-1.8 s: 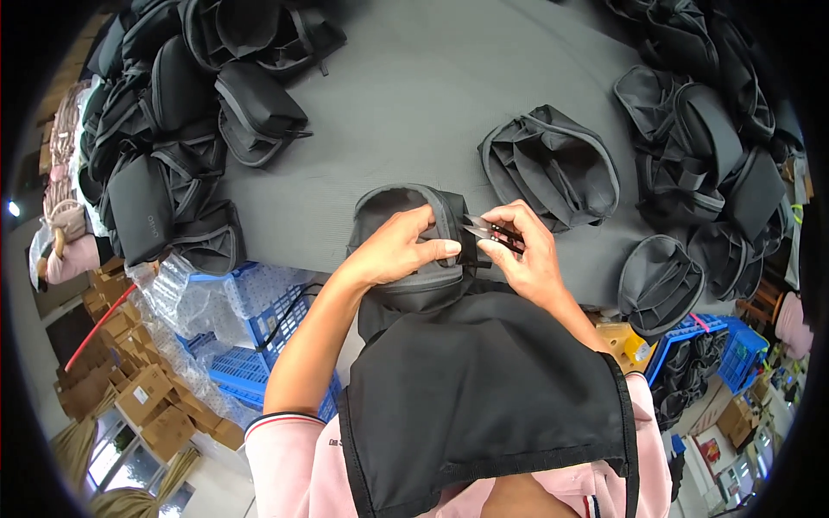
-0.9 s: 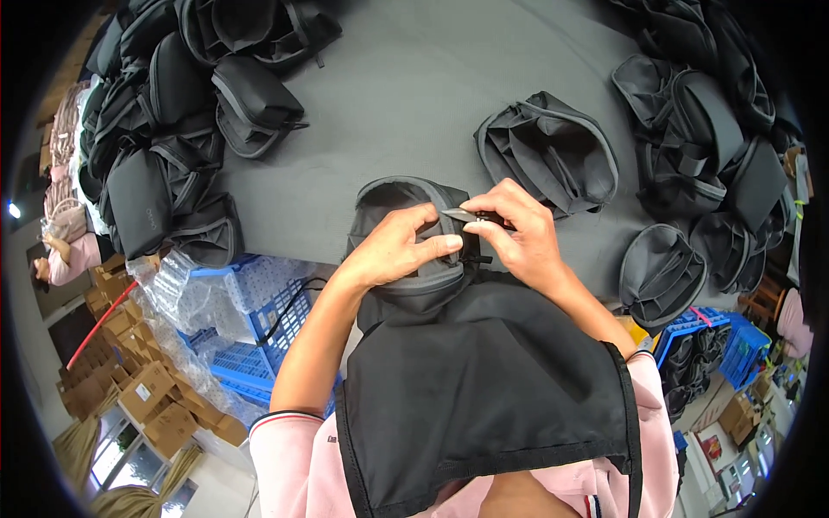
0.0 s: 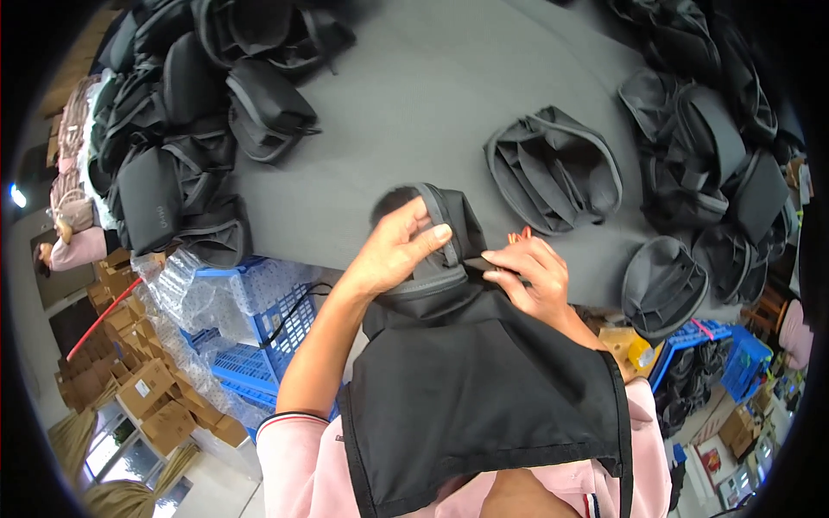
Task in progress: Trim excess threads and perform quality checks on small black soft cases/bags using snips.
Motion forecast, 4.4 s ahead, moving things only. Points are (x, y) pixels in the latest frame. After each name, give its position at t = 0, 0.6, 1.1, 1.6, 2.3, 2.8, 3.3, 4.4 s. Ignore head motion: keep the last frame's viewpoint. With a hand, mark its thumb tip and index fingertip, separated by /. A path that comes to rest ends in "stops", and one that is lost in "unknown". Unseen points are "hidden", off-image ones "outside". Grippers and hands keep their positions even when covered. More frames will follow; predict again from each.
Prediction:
thread snips with orange cord: (492, 265) (546, 246) hidden hidden (558, 215) (542, 231) (542, 240) (541, 241)
black soft zip case: (425, 251) (185, 95) hidden hidden hidden hidden hidden hidden
black soft zip case: (554, 170) (554, 170) (553, 179) (509, 151) (478, 168) (469, 189) (456, 191) (460, 194)
left hand: (449, 231)/(457, 210) (151, 106)/(153, 99) (326, 111)/(317, 86) (534, 182)/(529, 168) (482, 236)/(497, 194) (521, 234)/(489, 215) (500, 216)/(483, 215) (501, 222)/(485, 214)
right hand: (482, 272)/(485, 253) (515, 248)/(526, 223) (588, 215)/(618, 190) (533, 208)/(548, 212) (533, 207)/(531, 207) (523, 229)/(525, 225) (530, 240)/(541, 223) (533, 241)/(540, 230)

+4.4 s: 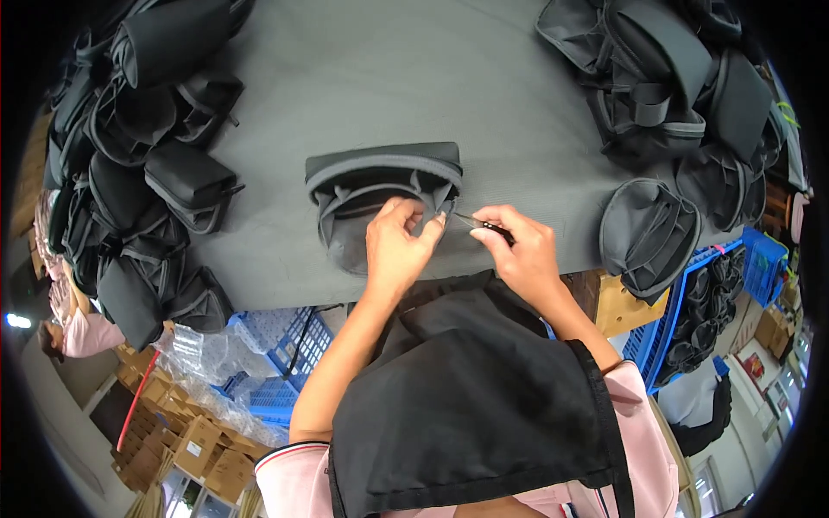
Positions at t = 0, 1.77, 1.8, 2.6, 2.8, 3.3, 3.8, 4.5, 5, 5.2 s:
thread snips with orange cord: (487, 227) (456, 235) (459, 238) (476, 264) (472, 266) (460, 258) (461, 261) (461, 209) (462, 177) (470, 227)
black soft zip case: (383, 205) (390, 213) (391, 218) (388, 231) (387, 233) (380, 248) (380, 250) (381, 215) (370, 225) (369, 225)
left hand: (438, 218)/(420, 214) (425, 258)/(417, 245) (430, 266)/(424, 253) (442, 278)/(439, 261) (443, 281)/(441, 264) (407, 275)/(400, 298) (408, 275)/(421, 281) (357, 176)/(377, 175) (427, 194)/(404, 186) (424, 194)/(403, 190)
right hand: (478, 230)/(483, 215) (452, 240)/(452, 230) (457, 252)/(458, 242) (472, 275)/(472, 252) (478, 275)/(474, 257) (460, 278)/(455, 259) (453, 271)/(455, 250) (428, 213)/(445, 190) (434, 188)/(439, 180) (456, 232)/(463, 211)

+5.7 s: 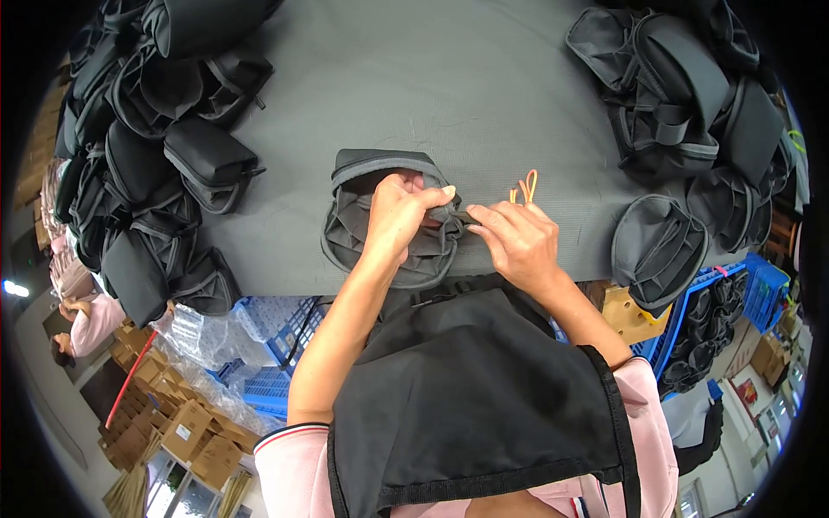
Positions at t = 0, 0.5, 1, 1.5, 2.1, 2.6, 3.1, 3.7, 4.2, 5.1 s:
thread snips with orange cord: (481, 220) (487, 216) (484, 206) (488, 209) (492, 210) (503, 213) (517, 207) (497, 210) (481, 191) (468, 201)
left hand: (448, 190)/(429, 186) (451, 180)/(433, 182) (448, 178)/(431, 184) (446, 175)/(430, 183) (448, 175)/(433, 180) (446, 174)/(431, 180) (439, 174)/(429, 190) (431, 200)/(420, 195) (436, 197)/(421, 198) (439, 184)/(419, 189)
right hand: (477, 227)/(476, 208) (485, 223)/(485, 204) (485, 217)/(483, 195) (490, 217)/(489, 200) (488, 221)/(488, 202) (486, 215)/(492, 198) (492, 199)/(487, 196) (472, 206)/(476, 200) (458, 200)/(464, 198) (470, 210)/(472, 192)

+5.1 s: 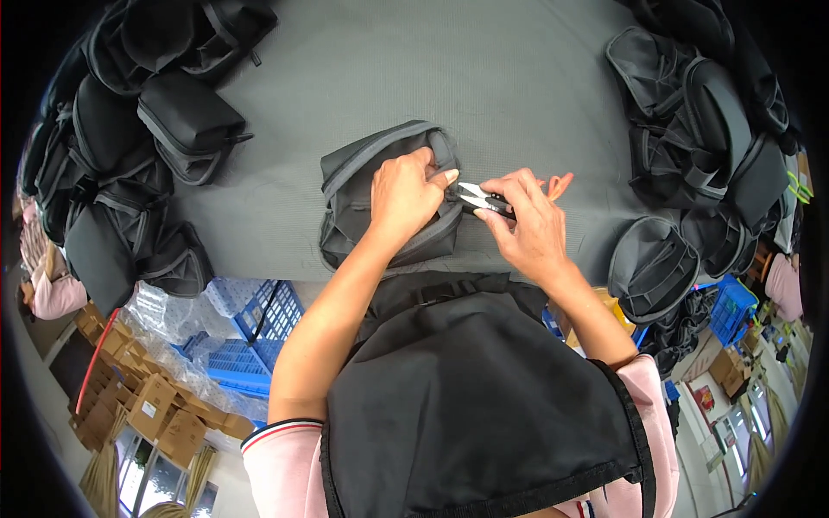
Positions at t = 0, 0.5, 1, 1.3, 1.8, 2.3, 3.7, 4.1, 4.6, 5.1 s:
thread snips with orange cord: (486, 199) (477, 190) (474, 191) (525, 171) (468, 165) (519, 206) (502, 232) (483, 239) (489, 241) (491, 244)
black soft zip case: (389, 194) (390, 193) (391, 193) (391, 193) (399, 210) (394, 204) (413, 223) (418, 228) stops
left hand: (454, 175)/(430, 177) (455, 174)/(433, 176) (456, 174)/(433, 177) (455, 180)/(434, 178) (474, 217)/(448, 201) (464, 206)/(454, 186) (449, 180)/(450, 189) (446, 181)/(451, 188) (442, 176)/(438, 202) (436, 179)/(436, 200)
right hand: (486, 209)/(492, 191) (490, 199)/(484, 183) (496, 194)/(491, 185) (497, 182)/(511, 162) (463, 168)/(468, 154) (502, 208)/(518, 186) (494, 238)/(501, 218) (474, 245)/(483, 227) (492, 244)/(500, 230) (488, 247)/(498, 231)

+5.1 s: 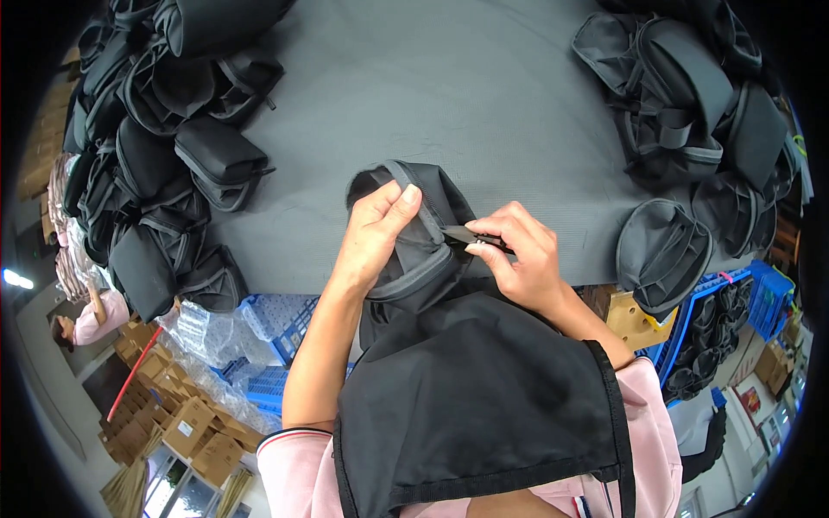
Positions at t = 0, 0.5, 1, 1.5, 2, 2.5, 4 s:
thread snips with orange cord: (474, 238) (459, 227) (470, 246) (477, 235) (474, 250) stops
black soft zip case: (409, 233) (405, 237) (409, 241) (413, 249) (414, 249) (417, 248) (421, 247)
left hand: (415, 185)/(422, 205) (397, 191)/(412, 202) (395, 208)/(405, 204) (396, 220)/(394, 244) (402, 218)/(400, 249) (406, 216)/(411, 226) (407, 222)/(413, 227)
right hand: (473, 242)/(477, 225) (453, 238)/(457, 224) (468, 255)/(475, 236) (472, 254)/(477, 234) (474, 262)/(475, 238) (473, 265)/(476, 242) (470, 269)/(475, 246)

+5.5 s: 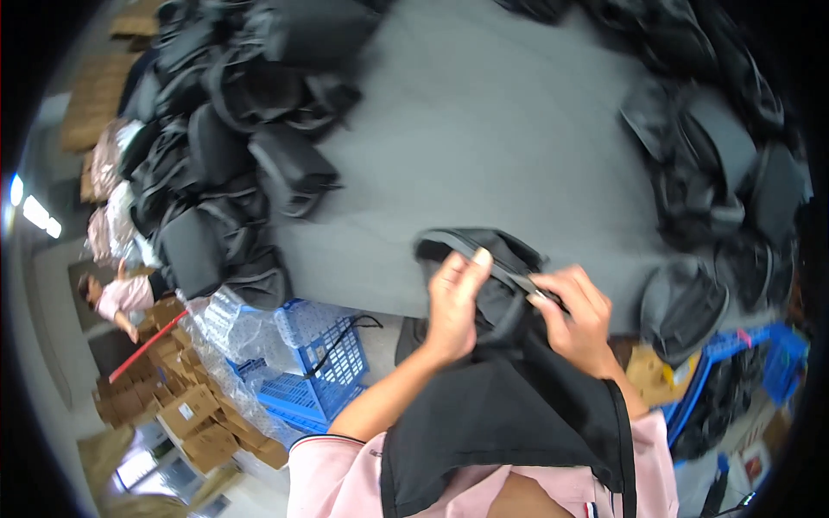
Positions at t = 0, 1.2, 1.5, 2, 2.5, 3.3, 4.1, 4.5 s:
thread snips with orange cord: (534, 289) (561, 255) (592, 278) (709, 361) (686, 342) (534, 267) stops
black soft zip case: (482, 282) (485, 250) (102, 131) hidden hidden hidden hidden hidden
black soft zip case: (684, 307) (684, 307) (684, 307) (684, 307) (655, 308) (455, 241) (445, 239) (444, 243)
left hand: (482, 255)/(481, 273) (414, 219)/(443, 215) (78, 163)/(97, 143) (333, 171)/(330, 139) (605, 359)/(637, 335) (482, 271)/(476, 270) (488, 257)/(480, 247) (486, 261)/(479, 252)
right hand: (536, 295)/(540, 283) (542, 251)/(540, 225) (571, 273)/(565, 255) (708, 334)/(715, 332) (675, 337)/(689, 321) (511, 272)/(512, 275) (525, 277)/(530, 259) (519, 275)/(516, 262)

